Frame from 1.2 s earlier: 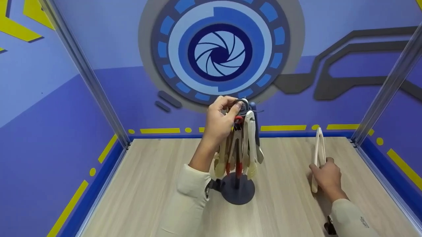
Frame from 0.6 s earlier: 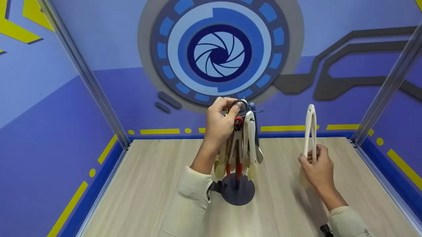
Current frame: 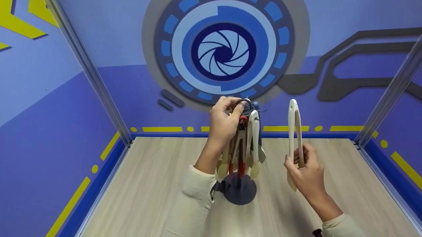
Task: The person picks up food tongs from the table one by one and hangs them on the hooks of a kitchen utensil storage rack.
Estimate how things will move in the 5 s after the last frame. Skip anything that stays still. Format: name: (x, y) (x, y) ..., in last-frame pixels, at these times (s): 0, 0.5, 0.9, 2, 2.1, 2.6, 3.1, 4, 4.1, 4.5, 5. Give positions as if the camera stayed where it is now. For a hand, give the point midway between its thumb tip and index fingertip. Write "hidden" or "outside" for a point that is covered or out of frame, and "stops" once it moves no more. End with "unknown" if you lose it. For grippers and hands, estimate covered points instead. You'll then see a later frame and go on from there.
white food tongs: (295, 140) (289, 142) (283, 139) (274, 136) (273, 135) (266, 135) stops
right hand: (294, 153) (289, 154) (286, 153) (281, 149) (279, 150) (269, 151) (264, 150) stops

